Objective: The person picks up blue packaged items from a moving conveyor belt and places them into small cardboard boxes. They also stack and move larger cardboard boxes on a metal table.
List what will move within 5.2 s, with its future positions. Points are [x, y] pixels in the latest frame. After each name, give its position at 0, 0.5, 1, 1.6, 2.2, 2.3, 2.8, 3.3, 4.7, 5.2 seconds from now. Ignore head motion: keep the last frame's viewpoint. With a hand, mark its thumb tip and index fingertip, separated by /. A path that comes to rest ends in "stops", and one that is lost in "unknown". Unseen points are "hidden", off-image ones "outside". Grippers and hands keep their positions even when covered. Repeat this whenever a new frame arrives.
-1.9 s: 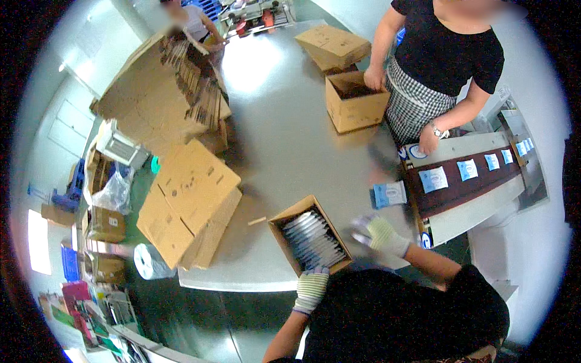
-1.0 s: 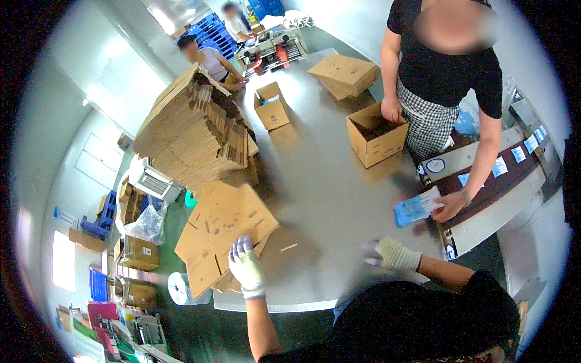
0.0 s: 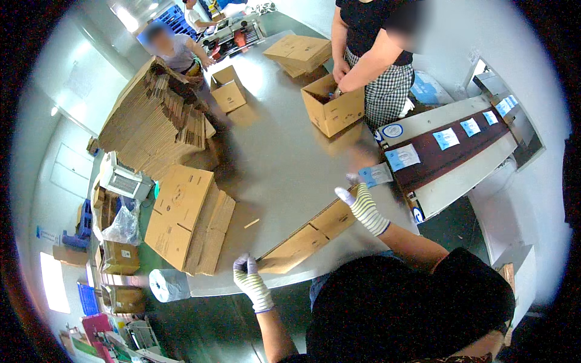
small brown cardboard box: [304, 238] [300, 242] [312, 233] [295, 231] [292, 234] [289, 237] [292, 236] [294, 222] [287, 221] [289, 220]
left hand: [251, 258]/[247, 257] [267, 266]/[261, 259] [324, 252]/[313, 254] [284, 239]/[284, 240] [282, 270]/[278, 267] [270, 274]/[261, 267] [286, 269]/[283, 265] [316, 258]/[309, 257] stops
right hand: [334, 195]/[348, 177] [326, 232]/[322, 202] [323, 221]/[331, 196] [340, 209]/[344, 194] [302, 256]/[298, 243] [304, 258]/[299, 248] [302, 252]/[307, 243] [320, 253]/[322, 251] [315, 250]/[320, 249] [317, 247]/[321, 245]

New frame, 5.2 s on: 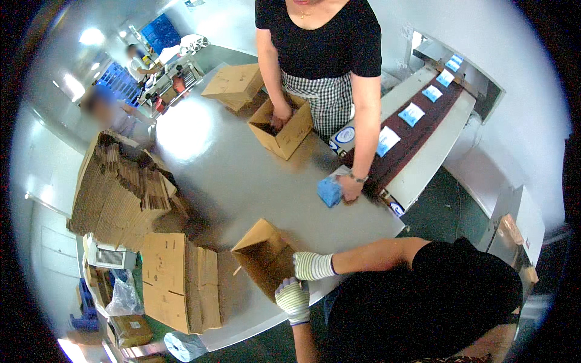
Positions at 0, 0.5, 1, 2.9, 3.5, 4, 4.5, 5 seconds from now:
small brown cardboard box: [267, 258] [274, 266] [272, 265] [270, 258] [273, 251] [278, 252] [284, 257] [275, 270]
bunch of blue and white packets: hidden [351, 175] [351, 175] [331, 179] [334, 231] [332, 221] [288, 264] [283, 260]
left hand: [304, 282]/[296, 283] [319, 279]/[310, 283] [313, 291]/[302, 294] [298, 289]/[293, 286] [296, 284]/[293, 282] [303, 284]/[301, 282] [323, 277]/[321, 276] [316, 289]/[311, 289]
right hand: [303, 274]/[307, 271] [315, 272]/[318, 268] [312, 277]/[315, 273] [334, 174]/[324, 170] [342, 240]/[340, 227] [337, 231]/[333, 223] [297, 263]/[290, 260] [314, 285]/[298, 281]

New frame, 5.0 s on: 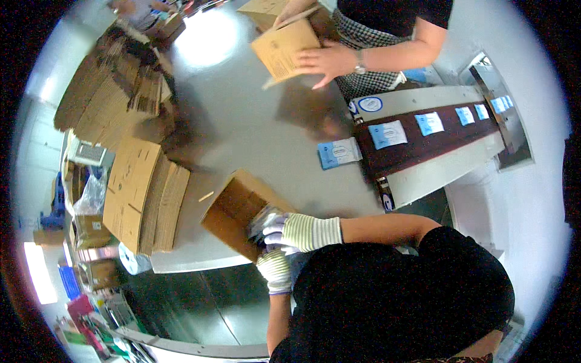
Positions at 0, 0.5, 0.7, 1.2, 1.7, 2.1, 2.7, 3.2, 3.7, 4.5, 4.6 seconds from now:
small brown cardboard box: [247, 216] [242, 204] [241, 203] [228, 198] [219, 207] [233, 212] [238, 209] [257, 203] [254, 205] [238, 212] [233, 215]
bunch of blue and white packets: [263, 225] [252, 220] [252, 220] [250, 218] [251, 215] [254, 227] [258, 218] [253, 221] [255, 223] [259, 219] [259, 220]
bunch of blue and white packets: [339, 152] [339, 152] [339, 152] [336, 158] [286, 211] [220, 218] [247, 207] [252, 208] [251, 210] [246, 209] [242, 212]
bunch of blue and white packets: hidden hidden hidden hidden [340, 154] [340, 154] [340, 154] [340, 154] [340, 154] [325, 206] [315, 214]
left hand: [281, 252]/[276, 249] [259, 243]/[257, 239] [258, 242]/[254, 238] [260, 240]/[254, 237] [258, 242]/[257, 237] [274, 246]/[272, 242] [268, 243]/[263, 239] [264, 244]/[259, 238] [266, 245]/[261, 239] [270, 243]/[264, 237] [270, 243]/[265, 238]
right hand: [282, 250]/[268, 240] [321, 227]/[320, 219] [331, 198]/[333, 189] [342, 168]/[344, 157] [304, 218]/[304, 188] [239, 204]/[233, 192] [297, 241]/[288, 226] [348, 190]/[346, 179] [354, 142]/[349, 133] [331, 208]/[329, 191] [322, 225]/[314, 205]

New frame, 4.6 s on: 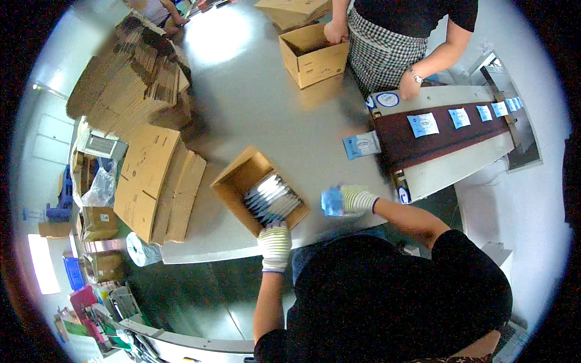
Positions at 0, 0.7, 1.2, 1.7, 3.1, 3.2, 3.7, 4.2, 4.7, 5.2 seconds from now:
small brown cardboard box: [260, 192] [270, 211] [178, 91] [196, 6] stops
small brown cardboard box: [147, 182] [147, 182] [147, 182] [144, 182] [309, 211] [299, 209] [296, 219] [299, 212] [302, 213] [308, 217]
bunch of blue and white packets: [277, 207] [293, 224] hidden hidden hidden hidden hidden hidden hidden hidden
bunch of blue and white packets: [266, 193] [279, 213] hidden hidden hidden hidden hidden hidden hidden hidden
bunch of blue and white packets: [334, 201] [261, 199] hidden hidden hidden hidden hidden hidden hidden hidden
left hand: [288, 231]/[282, 226] [298, 247]/[297, 245] [210, 121]/[207, 114] [189, 177]/[176, 160] [240, 238]/[235, 240] [233, 240]/[228, 242] [270, 258]/[262, 252] [310, 241]/[295, 244] [297, 211]/[291, 215] [326, 215]/[315, 214]
right hand: [340, 214]/[331, 194] [270, 207]/[259, 187] [332, 215]/[335, 203] [331, 211]/[330, 201] [346, 179]/[350, 164] [339, 183]/[341, 165] [306, 200]/[314, 167] [315, 190]/[322, 164] [321, 193]/[320, 176] [333, 170]/[334, 170]

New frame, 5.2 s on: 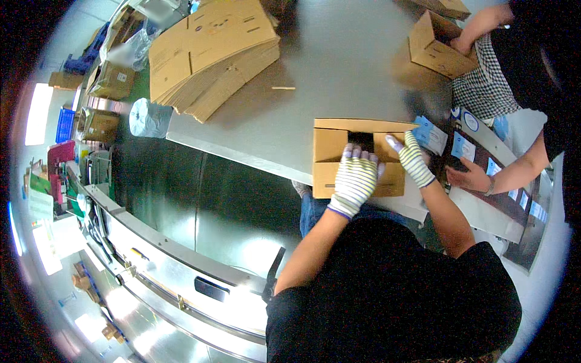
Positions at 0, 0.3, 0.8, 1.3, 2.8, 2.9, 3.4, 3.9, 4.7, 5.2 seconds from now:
small brown cardboard box: [360, 158] [358, 157] [361, 160] [357, 144] [412, 157] [412, 157] [420, 159] [410, 159] stops
left hand: [380, 167]/[369, 160] [385, 167]/[375, 158] [367, 175]/[358, 167] [322, 149]/[328, 146] [398, 205]/[392, 200] [402, 207]/[395, 203] [405, 213]/[403, 207] [404, 211]/[401, 206] [401, 209]/[397, 204] [403, 209]/[401, 202]
right hand: [398, 134]/[394, 135] [400, 137]/[408, 138] [380, 143]/[391, 140] [409, 154]/[423, 135] [410, 214]/[414, 205] [411, 207]/[413, 202] [418, 212]/[421, 206] [412, 207]/[413, 204] stops

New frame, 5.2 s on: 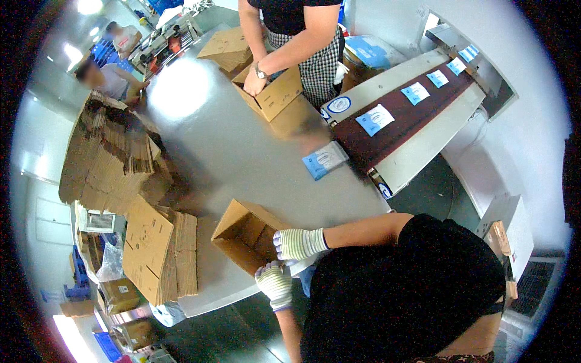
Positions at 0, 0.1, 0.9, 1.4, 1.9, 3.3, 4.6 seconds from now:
small brown cardboard box: [250, 237] [250, 238] [255, 242] [254, 241] [254, 236] [262, 224] [248, 245]
bunch of blue and white packets: [324, 160] [324, 160] [318, 167] [323, 172] [319, 223] [273, 253] [257, 247]
bunch of blue and white packets: hidden hidden hidden hidden [325, 159] [325, 159] [324, 186]
left hand: [287, 266]/[279, 264] [285, 267]/[280, 267] [285, 270]/[279, 272] [288, 267]/[279, 270] [286, 264]/[280, 267] [298, 258]/[295, 254] [282, 269]/[280, 268]
right hand: [287, 262]/[285, 255] [286, 265]/[284, 257] [304, 164]/[302, 160] [329, 176]/[326, 168] [328, 227]/[317, 213] [278, 244]/[279, 238] [330, 191]/[332, 184]

